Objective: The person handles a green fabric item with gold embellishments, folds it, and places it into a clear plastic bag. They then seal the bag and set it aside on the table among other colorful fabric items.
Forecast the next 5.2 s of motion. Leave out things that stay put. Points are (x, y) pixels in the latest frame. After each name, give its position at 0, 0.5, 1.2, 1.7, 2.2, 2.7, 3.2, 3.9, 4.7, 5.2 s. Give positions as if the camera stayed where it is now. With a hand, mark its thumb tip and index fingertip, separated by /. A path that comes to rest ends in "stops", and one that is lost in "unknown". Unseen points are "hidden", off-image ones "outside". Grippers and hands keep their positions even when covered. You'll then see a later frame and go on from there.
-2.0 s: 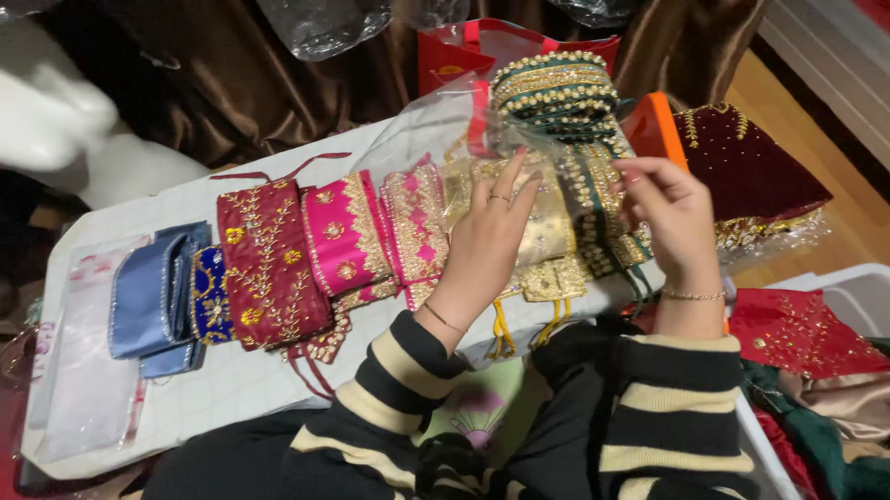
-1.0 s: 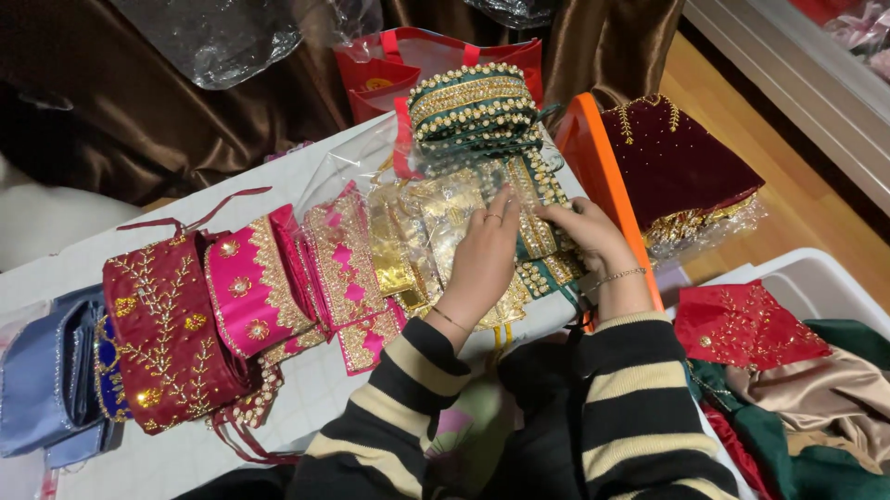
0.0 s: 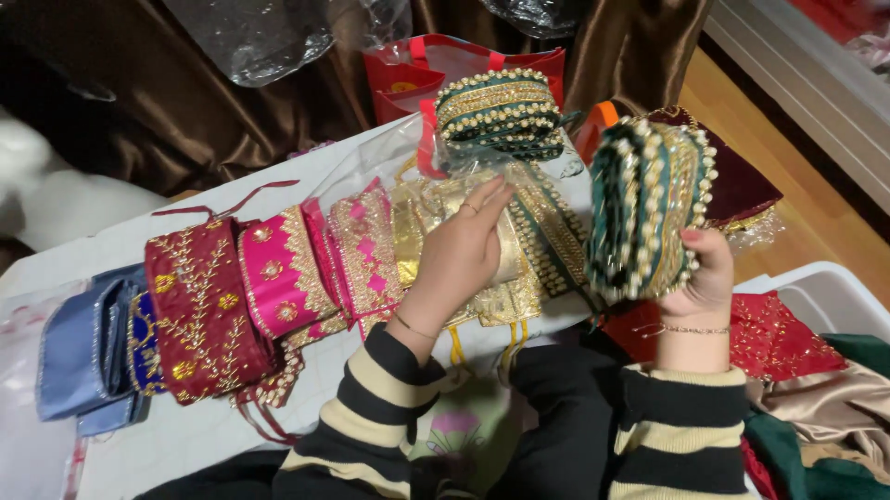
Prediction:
clear plastic bag: (424, 181) (375, 188) (449, 243) (466, 263) (465, 273) (489, 283) (497, 281) (496, 276) (488, 284) (477, 281)
folded green and gold belt: (651, 208) (488, 266) (412, 212) (421, 203) (400, 217) (408, 237) (399, 231) (396, 228) (382, 241) (348, 231)
left hand: (484, 228)/(509, 188) (394, 246)/(432, 190) (537, 360)/(573, 303) (389, 281)/(326, 280) (342, 254)/(381, 237) (314, 224)/(394, 207) (378, 239)/(419, 240) (389, 247)/(414, 249) (402, 272)/(434, 281) (400, 250)/(385, 217)
right hand: (678, 240)/(647, 189) (494, 272)/(523, 232) (431, 223)/(438, 214) (442, 213)/(447, 204) (434, 268)/(425, 213) (433, 226)/(438, 205) (420, 212)/(420, 207) (427, 210)/(431, 198) (402, 217)/(407, 209) (393, 226)/(390, 214)

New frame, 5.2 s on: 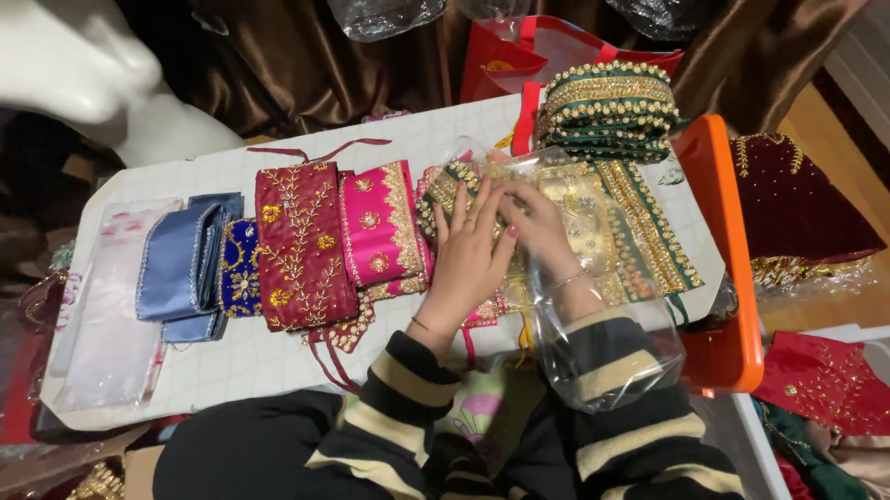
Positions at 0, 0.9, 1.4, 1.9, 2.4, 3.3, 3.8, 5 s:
clear plastic bag: (563, 271) (556, 259) (569, 263) (576, 256) (576, 256) (576, 256) (576, 256) (551, 242)
folded green and gold belt: (456, 197) (477, 215) stops
folded green and gold belt: (608, 94) (608, 94) (608, 94) (614, 105) (617, 102) (666, 99) (665, 102) (761, 303)
left hand: (514, 223)/(500, 189) (665, 321)/(680, 270) (631, 279)/(625, 262) (602, 81)/(565, 108) (609, 97)/(581, 106) (680, 114)/(598, 98) (671, 114)/(604, 104) (626, 298)/(651, 271)
right hand: (494, 201)/(491, 189) (626, 288)/(607, 266) (780, 253)/(757, 237) (679, 120)/(694, 121) (688, 111)/(692, 115) (783, 129)/(735, 145) (693, 145)/(695, 131) (778, 343)/(805, 320)

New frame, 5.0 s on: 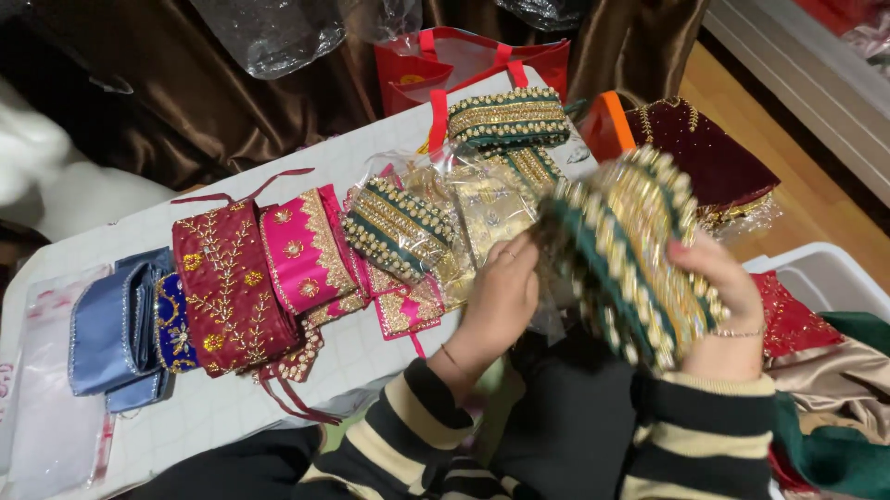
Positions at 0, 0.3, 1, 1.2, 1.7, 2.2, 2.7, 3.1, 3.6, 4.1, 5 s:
clear plastic bag: (466, 236) (462, 239) (475, 236) (483, 233) (490, 230) (479, 237) (482, 237) (465, 235) (473, 246) (495, 253) (501, 239)
folded green and gold belt: (640, 257) (622, 311) (500, 235) (488, 231) (494, 216) (473, 220) (472, 218) (468, 217) (459, 211) (458, 212) (475, 191)
left hand: (527, 275)/(543, 247) (512, 283)/(555, 223) (555, 312)/(604, 254) (571, 336)/(634, 284) (581, 354)/(630, 304) (564, 367)/(622, 339) (588, 352)/(642, 321) (574, 316)/(591, 251) (577, 258)/(588, 259) (433, 169)/(419, 147) (455, 190)/(452, 161)
right hand: (652, 290)/(667, 264) (656, 313)/(630, 265) (546, 253)/(539, 214) (523, 263)/(503, 211) (503, 203)/(510, 171) (475, 206)/(491, 177) (476, 207)/(488, 180) (481, 204)/(489, 185) (466, 193)/(480, 176) (458, 208)/(477, 173) (511, 230)/(519, 169)

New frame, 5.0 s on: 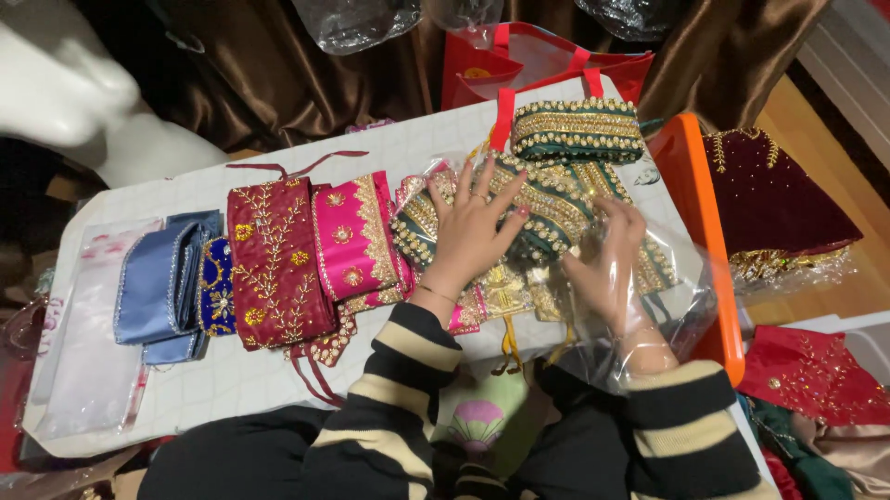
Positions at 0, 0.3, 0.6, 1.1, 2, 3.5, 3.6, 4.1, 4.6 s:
clear plastic bag: (563, 264) (545, 256) (540, 257) (531, 257) (544, 262) stops
folded green and gold belt: (540, 208) (520, 198) (518, 199) (502, 184) stops
folded green and gold belt: (577, 131) (577, 131) (577, 131) (577, 131) (577, 131) (577, 131) (577, 131) (580, 141) (593, 143)
left hand: (525, 207)/(525, 175) (621, 272)/(628, 233) (633, 266)/(636, 264) (647, 293)/(655, 295) (535, 212)/(530, 176) (577, 217)/(594, 211) (566, 174)/(585, 154) (562, 129)/(517, 139) (566, 140)/(536, 147)
right hand: (574, 255)/(595, 193) (584, 234)/(591, 232) (572, 237)/(583, 228) (552, 236)/(567, 216) (541, 211)/(560, 209) (677, 168)/(669, 146) (655, 166)/(659, 147) (602, 175)/(598, 172) (603, 177)/(599, 173)

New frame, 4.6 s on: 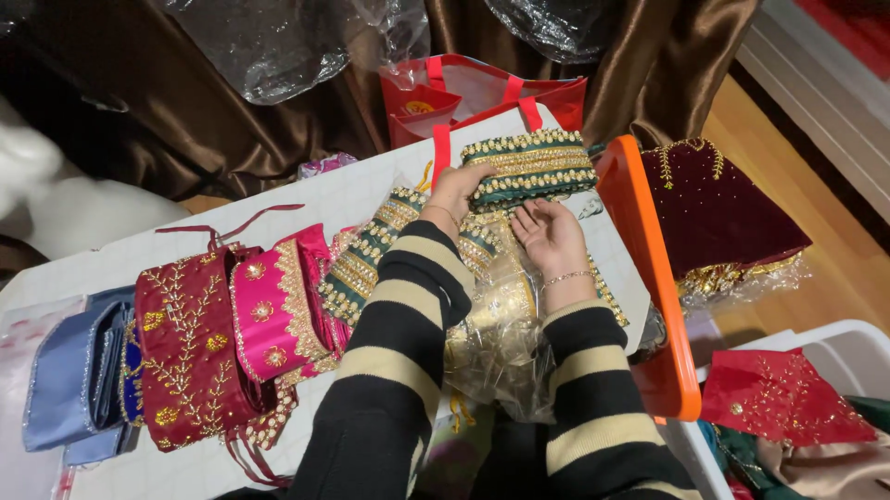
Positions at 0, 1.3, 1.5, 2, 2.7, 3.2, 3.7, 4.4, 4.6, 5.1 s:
clear plastic bag: (480, 306) (467, 302) (466, 293) (461, 302) (448, 308) (448, 313) (449, 319) (428, 306) (424, 305) (435, 299)
folded green and gold belt: (528, 167) (590, 222) (593, 256) (630, 389) (616, 475) (572, 451) (568, 431) (496, 486) (521, 438) (532, 420)
left hand: (498, 169)/(473, 174) (602, 458)/(557, 390) (579, 469)/(582, 418) (506, 415)/(521, 425) (476, 449)/(542, 390) outside/(563, 435) outside/(557, 466) (369, 430)/(426, 374) (342, 452)/(406, 383) (444, 447)/(469, 408)
right hand: (541, 203)/(539, 197) (610, 216)/(601, 205) (618, 243)/(604, 226) (653, 365)/(638, 342) (622, 478)/(603, 430) (562, 423)/(538, 376) (581, 401)/(573, 343) (483, 468)/(455, 343) (531, 409)/(508, 368) (522, 358)/(521, 324)

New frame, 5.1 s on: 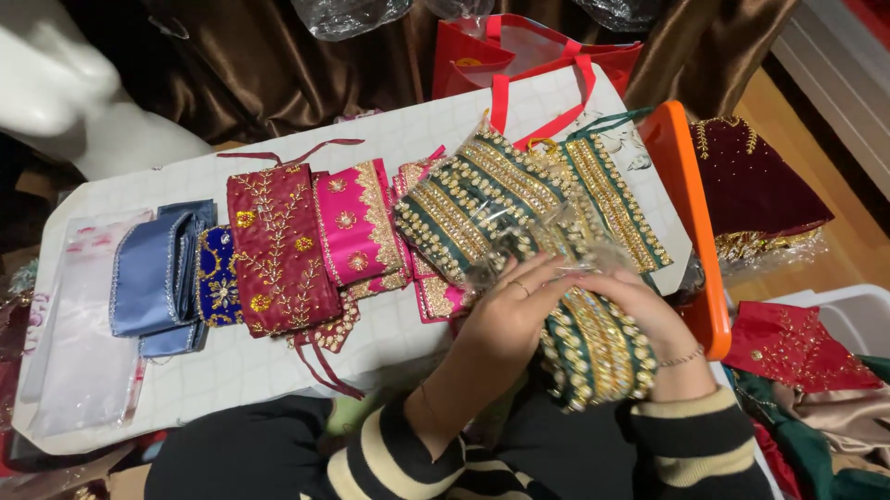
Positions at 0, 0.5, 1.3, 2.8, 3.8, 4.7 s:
clear plastic bag: (508, 222) (506, 216) (521, 225) (515, 234) (508, 248) (529, 253)
folded green and gold belt: (449, 226) (449, 226) (449, 226) (445, 198) stops
folded green and gold belt: (591, 333) (532, 234) (562, 247) (528, 228) (526, 263) (538, 255)
left hand: (551, 311)/(575, 279) (561, 348)/(603, 309) (603, 366)/(634, 327) (536, 356)/(556, 334) (558, 370)/(571, 348) (588, 414)/(608, 405)
right hand: (588, 276)/(581, 254) (542, 220)/(576, 184) (571, 235)/(614, 207) (553, 225)/(542, 209) (538, 267)/(539, 289) (546, 255)/(543, 275)

